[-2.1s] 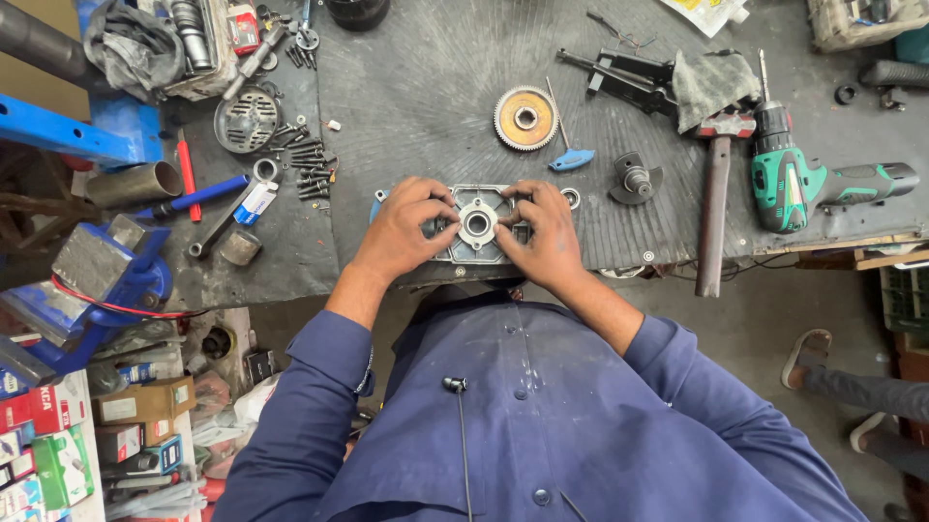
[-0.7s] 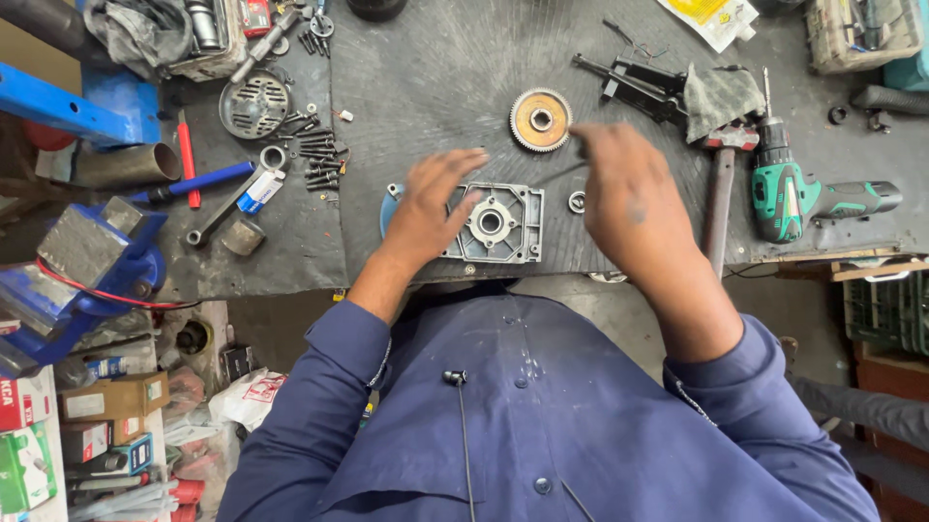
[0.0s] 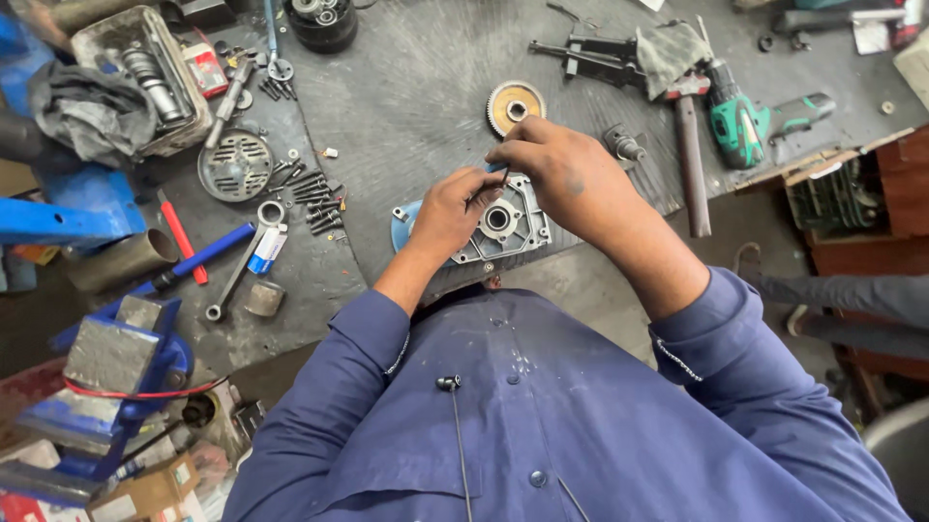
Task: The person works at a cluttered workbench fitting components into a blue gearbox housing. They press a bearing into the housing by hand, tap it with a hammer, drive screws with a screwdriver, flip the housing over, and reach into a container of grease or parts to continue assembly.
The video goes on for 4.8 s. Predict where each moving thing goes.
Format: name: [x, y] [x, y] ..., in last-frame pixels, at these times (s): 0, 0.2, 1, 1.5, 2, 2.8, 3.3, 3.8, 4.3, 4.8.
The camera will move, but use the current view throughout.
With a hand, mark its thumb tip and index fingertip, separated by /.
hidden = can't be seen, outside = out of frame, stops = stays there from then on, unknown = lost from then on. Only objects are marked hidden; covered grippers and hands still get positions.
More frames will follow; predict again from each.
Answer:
blue T-handle hex key: [498, 173] [491, 182] [515, 164] [508, 172] [496, 173] [495, 165] [493, 168] [492, 164] [493, 166] [499, 171]
left hand: [499, 192]/[498, 179] [500, 189]/[495, 177] [501, 189]/[508, 178] [491, 198]/[496, 170] [483, 197]/[492, 186] [476, 192]/[483, 183] [476, 189]/[479, 181] [481, 186]/[483, 179] [468, 169]/[470, 150] [521, 208]/[483, 173]
right hand: [526, 168]/[497, 157] [520, 176]/[492, 167] [550, 167]/[549, 142] [503, 181]/[505, 177] [501, 189]/[493, 178] [492, 182]/[486, 174] [497, 184]/[488, 174] [496, 181]/[490, 172] [479, 186]/[502, 172] [479, 183]/[509, 173]

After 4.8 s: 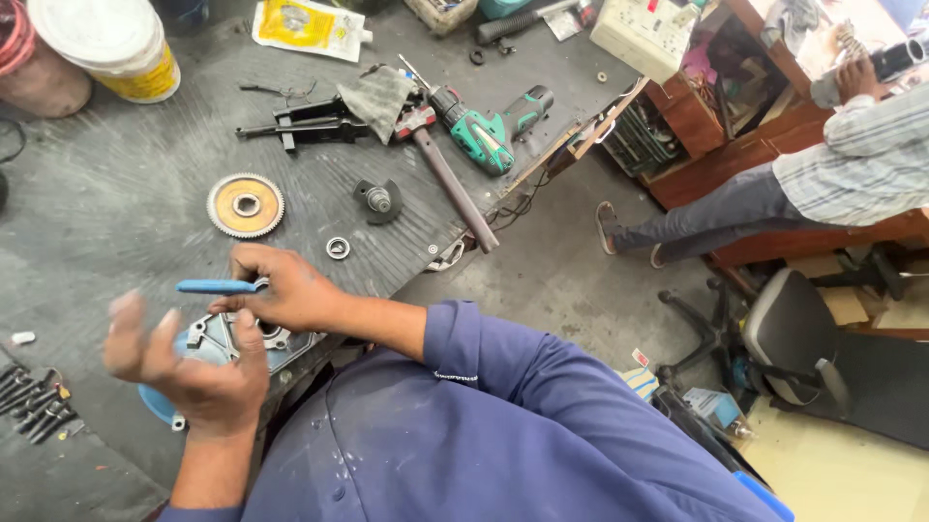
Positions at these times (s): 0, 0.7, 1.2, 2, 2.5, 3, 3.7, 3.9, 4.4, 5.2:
blue T-handle hex key: [221, 289] [227, 286] [224, 291] [225, 332] [271, 330] [274, 329] [277, 328] [285, 332] [288, 346] [284, 338]
left hand: [248, 324]/[174, 309] [203, 288]/[220, 262] [175, 259]/[243, 282] [182, 293]/[230, 318] [293, 319]/[282, 315] [281, 349]/[281, 310] [278, 350]/[255, 332] [279, 346]/[269, 330] [284, 350]/[291, 330] [283, 353]/[278, 328]
right hand: [204, 309]/[241, 283] [303, 360]/[259, 271] [316, 359]/[266, 277] [286, 347]/[255, 294] [298, 334]/[263, 297] [301, 333]/[261, 310] [287, 334]/[292, 328] [283, 337]/[294, 325] [273, 354]/[232, 344] [262, 354]/[315, 336]

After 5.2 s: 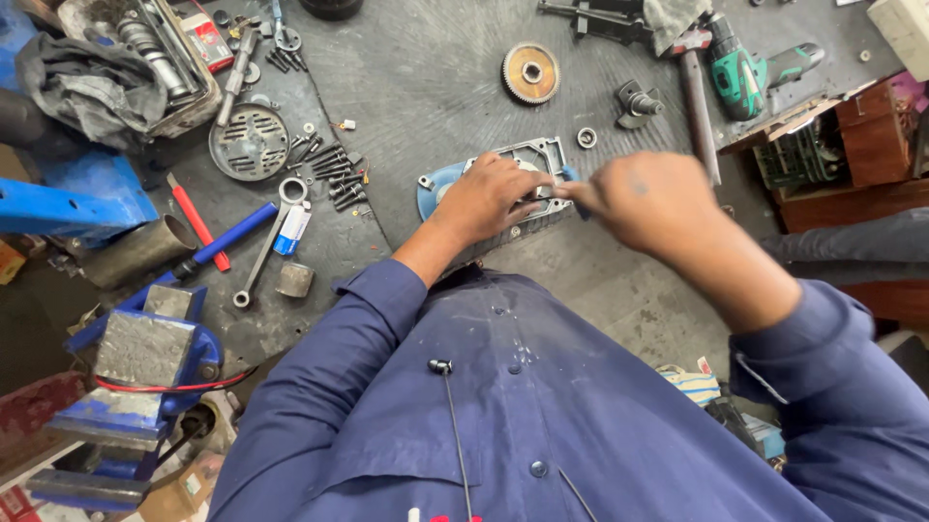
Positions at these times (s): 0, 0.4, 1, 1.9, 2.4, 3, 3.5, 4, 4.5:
blue T-handle hex key: [566, 194] [553, 196] [564, 191] [557, 189] [550, 184] [551, 183] [553, 183] [541, 189] [562, 201]
left hand: [539, 211]/[544, 189] [544, 212]/[540, 199] [542, 209]/[539, 196] [537, 213]/[539, 201] [537, 213]/[542, 198] [539, 212]/[541, 198] [540, 211]/[542, 198] [533, 209]/[526, 202] [541, 209]/[545, 197]
right hand: [572, 195]/[614, 197] [575, 213]/[596, 198] [574, 170]/[605, 183] [572, 217]/[601, 206] [559, 189]/[595, 199] [562, 185]/[604, 196] [565, 193]/[602, 194] [552, 217]/[580, 200] [575, 218]/[597, 186]

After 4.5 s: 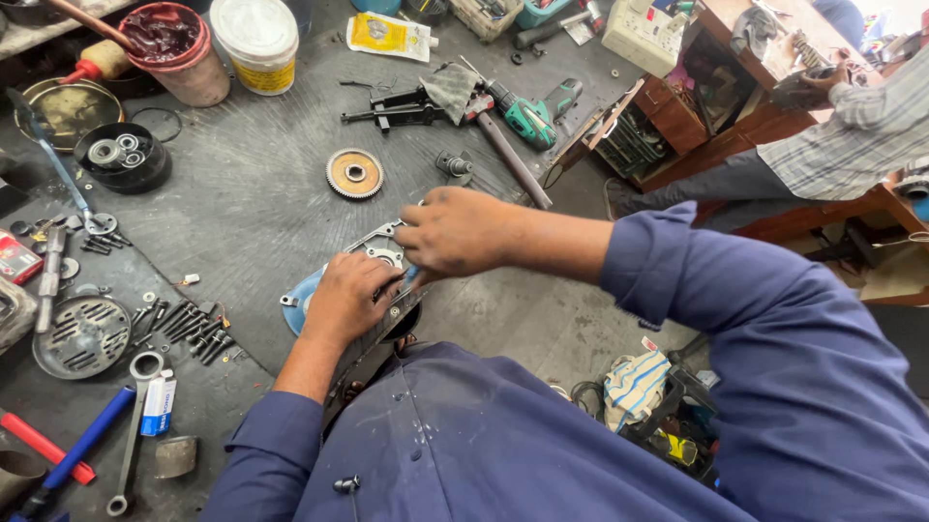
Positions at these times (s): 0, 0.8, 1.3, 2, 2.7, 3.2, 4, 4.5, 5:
blue T-handle hex key: [409, 276] [403, 276] [399, 291] [407, 280] [398, 262] [402, 247] [392, 262] [414, 273] [406, 269]
left hand: [399, 287]/[398, 275] [400, 290]/[380, 243] [425, 284]/[398, 256] [406, 290]/[401, 277] [417, 269]/[402, 233] [407, 267]/[422, 235] [401, 278]/[382, 260] [401, 267]/[408, 245] [389, 253]/[402, 242]
right hand: [420, 288]/[428, 253] [429, 278]/[414, 298] [413, 297]/[403, 252] [402, 288]/[389, 275] [403, 286]/[396, 273] [399, 285]/[390, 268] stops

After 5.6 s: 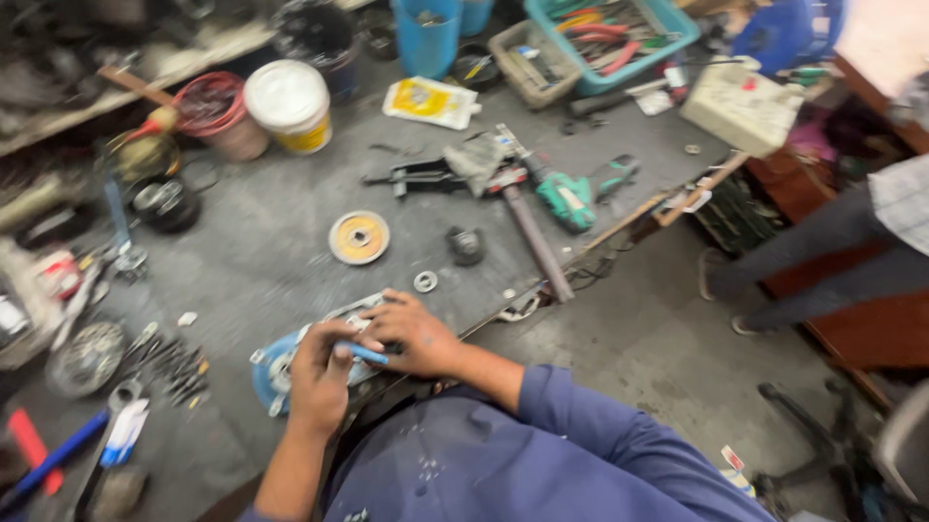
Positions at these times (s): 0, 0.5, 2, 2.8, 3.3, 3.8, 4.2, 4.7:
blue T-handle hex key: [364, 352] [346, 341] [350, 341] [372, 347] [350, 364] [361, 341] [361, 360] [367, 356]
left hand: [350, 345]/[356, 329] [366, 345]/[317, 301] [374, 369]/[368, 347] [360, 368]/[348, 355] stops
right hand: [373, 362]/[367, 344] [375, 351]/[363, 334] [371, 344]/[326, 346] [379, 370]/[391, 337] [356, 379]/[340, 338] [320, 390]/[361, 339] [333, 331]/[377, 368] [358, 351]/[398, 351]

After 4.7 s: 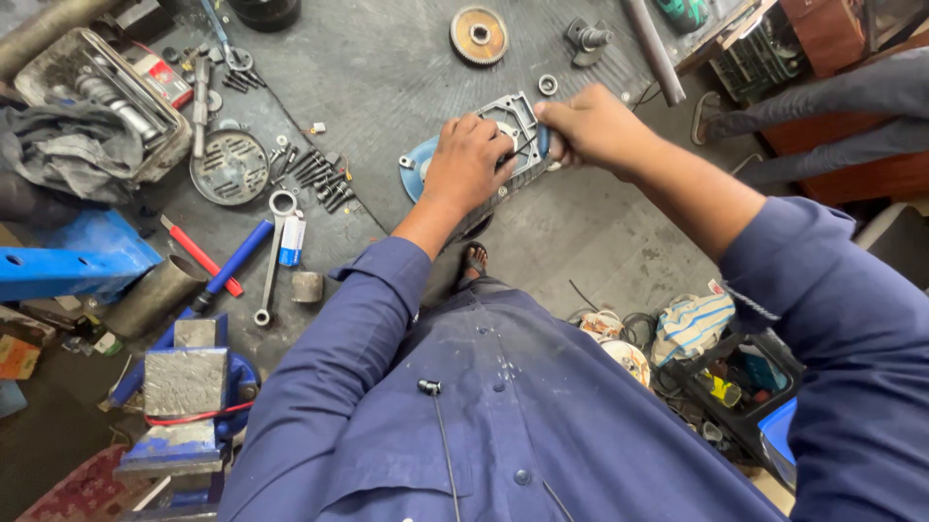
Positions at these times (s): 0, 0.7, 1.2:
left hand: [521, 160]/[514, 147] [524, 161]/[518, 143] [535, 191]/[519, 85]
right hand: [536, 131]/[570, 132] [518, 119]/[555, 141] [497, 149]/[498, 160]

